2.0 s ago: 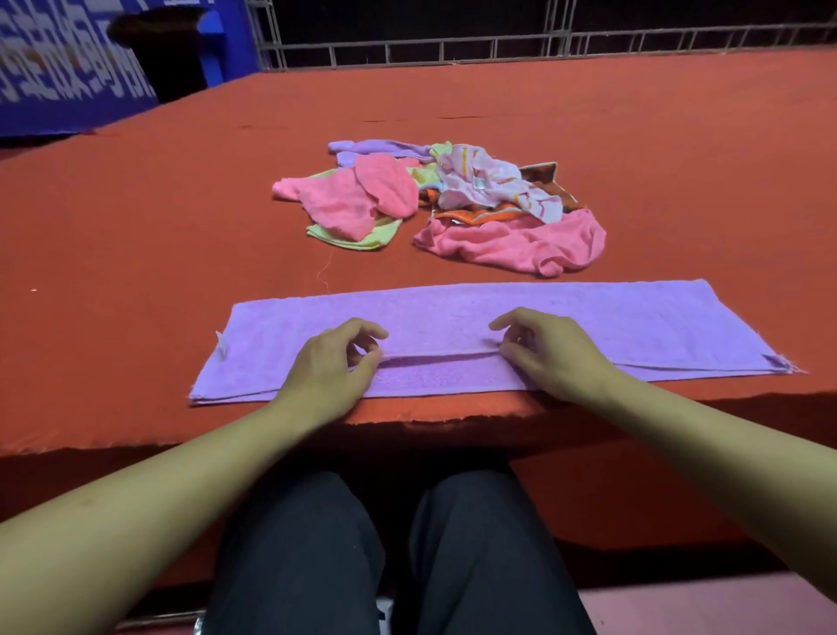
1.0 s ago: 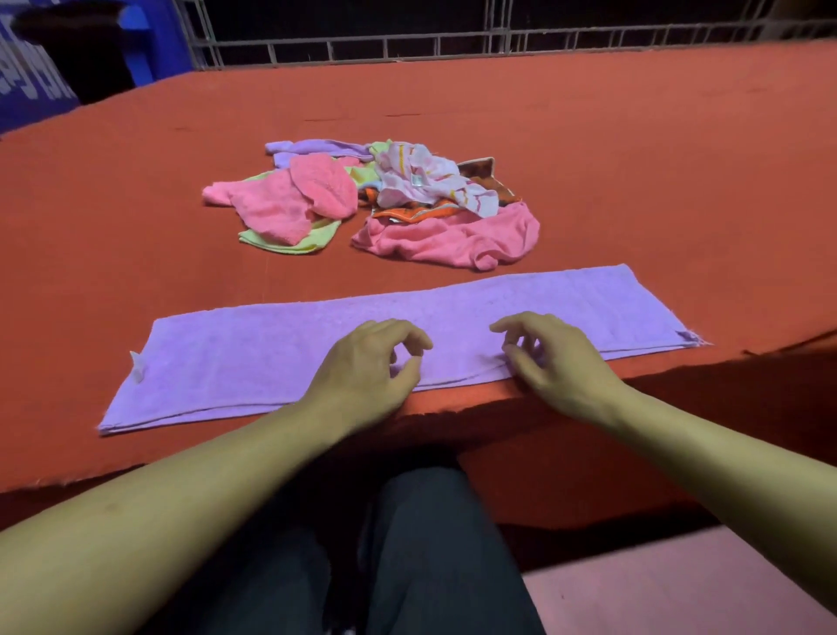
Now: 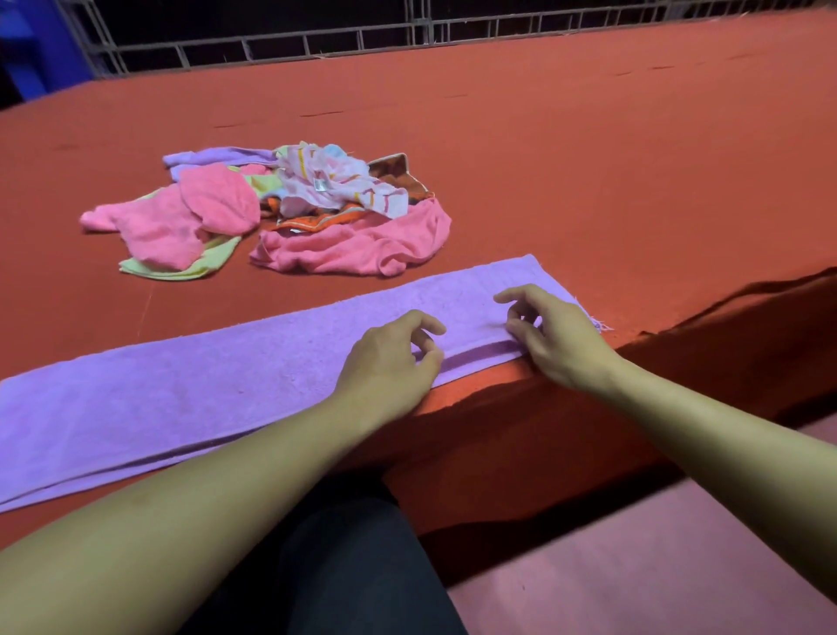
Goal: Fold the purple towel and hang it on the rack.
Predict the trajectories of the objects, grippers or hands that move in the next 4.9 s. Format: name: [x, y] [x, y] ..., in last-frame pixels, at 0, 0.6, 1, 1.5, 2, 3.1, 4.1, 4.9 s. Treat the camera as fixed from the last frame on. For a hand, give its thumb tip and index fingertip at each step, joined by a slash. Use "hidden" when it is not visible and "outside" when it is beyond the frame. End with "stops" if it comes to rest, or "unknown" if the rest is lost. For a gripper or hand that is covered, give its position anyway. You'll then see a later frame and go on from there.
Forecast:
purple towel: [288, 363] [301, 362] [338, 344] [339, 317] [440, 373] [440, 331] [440, 331] [417, 323]
left hand: [432, 349]/[443, 335] [466, 328]/[478, 321] [522, 329]/[530, 324] [519, 265]/[529, 262] [533, 242]/[536, 232] [231, 354]/[249, 334] [111, 409]/[112, 360] [15, 394]/[32, 364]
right hand: [514, 321]/[496, 302] [572, 300]/[554, 286] [580, 317]/[586, 300] [581, 300]/[584, 292] [585, 300]/[586, 276] [311, 347]/[299, 320] [116, 397]/[133, 352] [159, 340]/[149, 323]

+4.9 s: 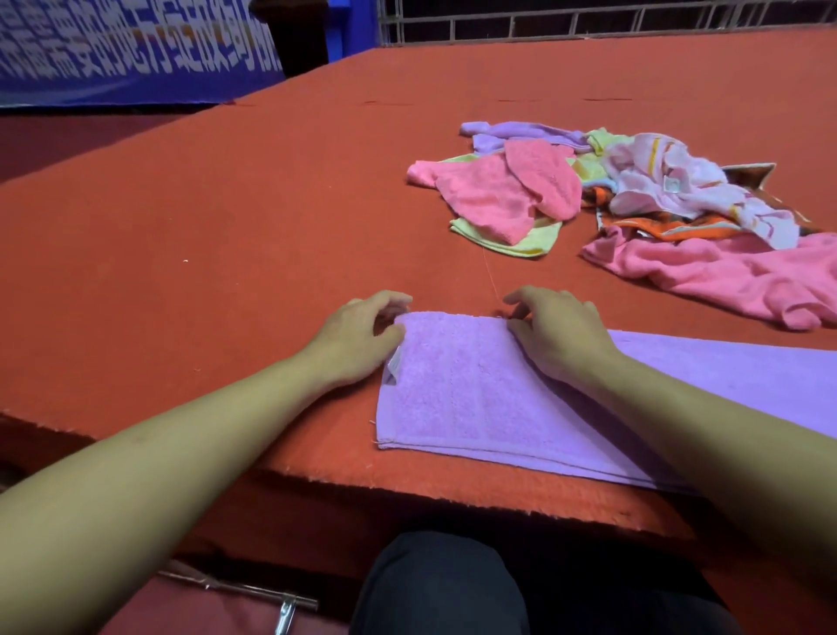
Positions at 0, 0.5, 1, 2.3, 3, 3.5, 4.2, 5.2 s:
purple towel: [713, 377] [738, 377] [755, 395] [637, 408] [695, 459] [704, 454] [609, 385] [678, 415]
left hand: [400, 326]/[410, 302] [397, 305]/[408, 284] [376, 374]/[384, 348] [778, 374]/[802, 361] outside outside outside [682, 415]/[691, 405]
right hand: [515, 316]/[504, 295] [528, 306]/[511, 277] [542, 385]/[523, 338] outside outside outside outside outside

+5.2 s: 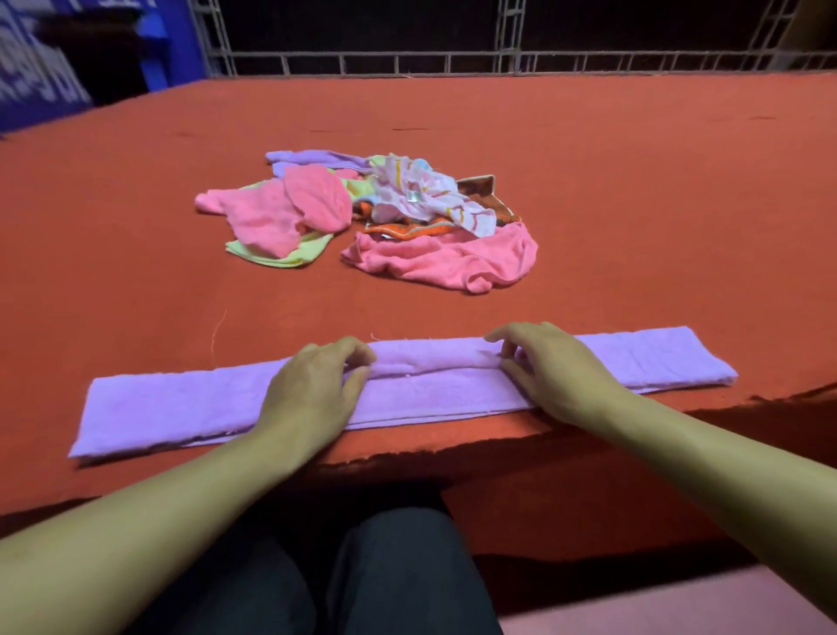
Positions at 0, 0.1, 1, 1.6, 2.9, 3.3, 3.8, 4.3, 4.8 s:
purple towel: [432, 377] [429, 376] [417, 389] [404, 395] [363, 390] [387, 391] [339, 390] stops
left hand: [365, 370]/[371, 361] [362, 363]/[371, 352] [348, 416]/[363, 403] [246, 418]/[261, 403] [462, 363]/[485, 357] [212, 380]/[241, 362] [214, 381]/[211, 333] [465, 374]/[465, 327] [583, 363]/[581, 315]
right hand: [503, 360]/[489, 338] [511, 349]/[491, 328] [512, 402]/[487, 379] [341, 407]/[318, 388] [525, 355]/[507, 339] [284, 396]/[268, 381] [213, 400]/[215, 350] [484, 357]/[482, 320] [592, 325]/[585, 293]

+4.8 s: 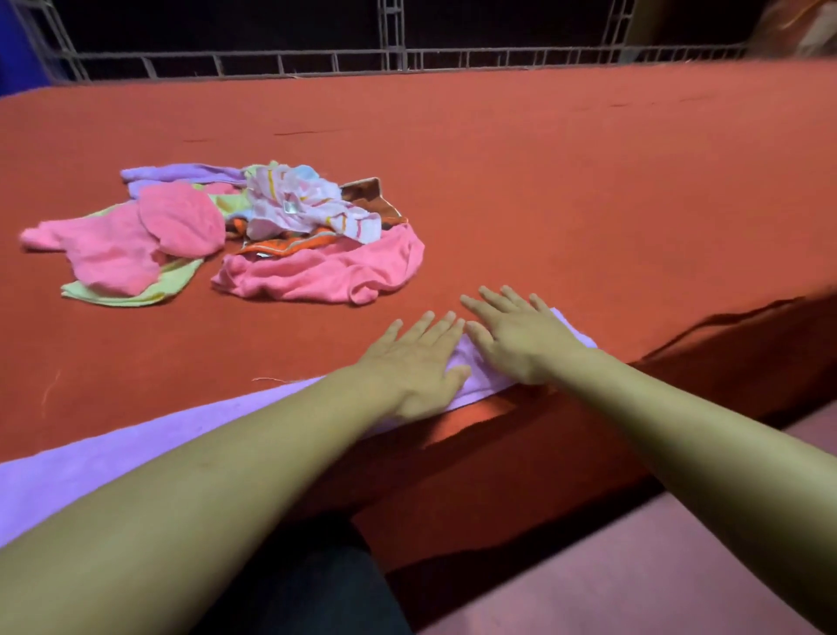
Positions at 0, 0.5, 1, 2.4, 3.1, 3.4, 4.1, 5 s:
purple towel: [209, 422] [297, 395] [352, 383] [225, 423] outside outside outside outside
left hand: [462, 363]/[459, 314] [512, 332]/[499, 282] [530, 329]/[516, 290] [392, 330]/[354, 262] outside outside outside [199, 438]/[200, 383]
right hand: [469, 323]/[462, 291] [529, 305]/[531, 271] [548, 317]/[538, 288] [383, 281]/[372, 239] outside outside outside [216, 433]/[221, 383]

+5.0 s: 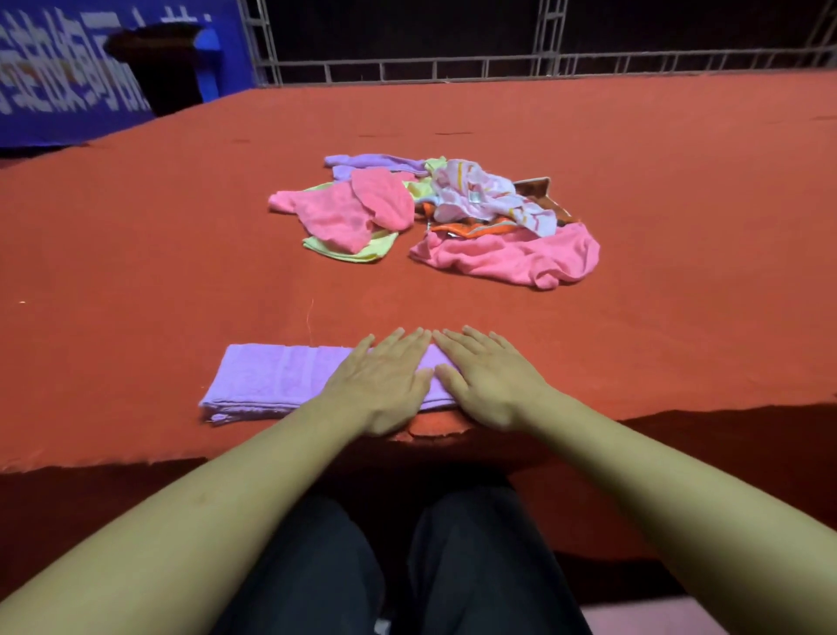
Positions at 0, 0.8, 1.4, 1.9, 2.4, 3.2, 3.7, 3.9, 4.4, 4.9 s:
purple towel: [327, 373] [356, 369] [389, 352] hidden hidden hidden hidden hidden hidden hidden
left hand: [426, 367]/[424, 325] [433, 346]/[442, 312] [411, 269]/[408, 255] outside unknown
right hand: [439, 365]/[437, 329] [491, 339]/[505, 326] [440, 268]/[445, 243] outside unknown

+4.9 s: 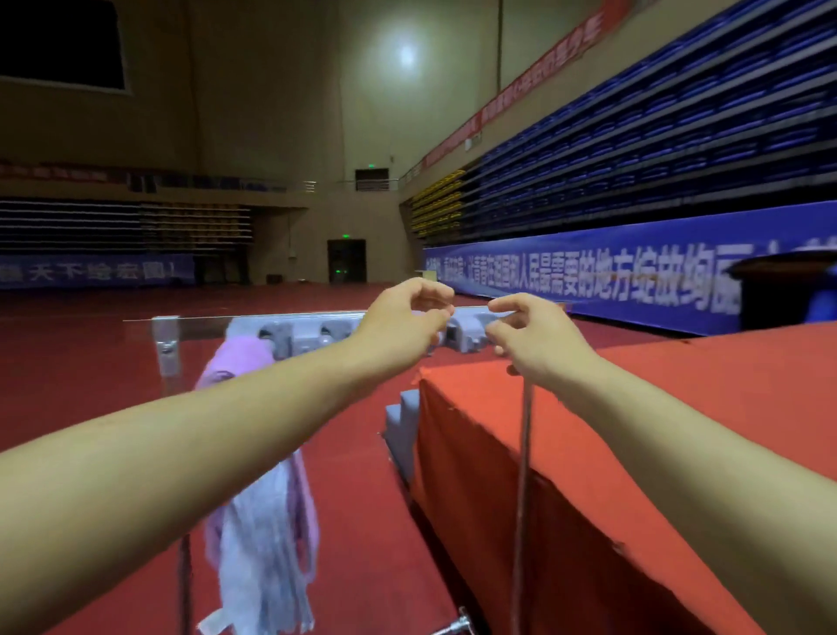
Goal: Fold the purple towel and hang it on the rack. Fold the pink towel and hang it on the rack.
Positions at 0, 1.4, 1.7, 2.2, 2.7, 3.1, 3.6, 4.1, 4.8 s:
left hand: [443, 309]/[452, 297] outside outside outside outside outside outside outside unknown
right hand: [491, 327]/[483, 309] outside outside outside outside outside outside unknown

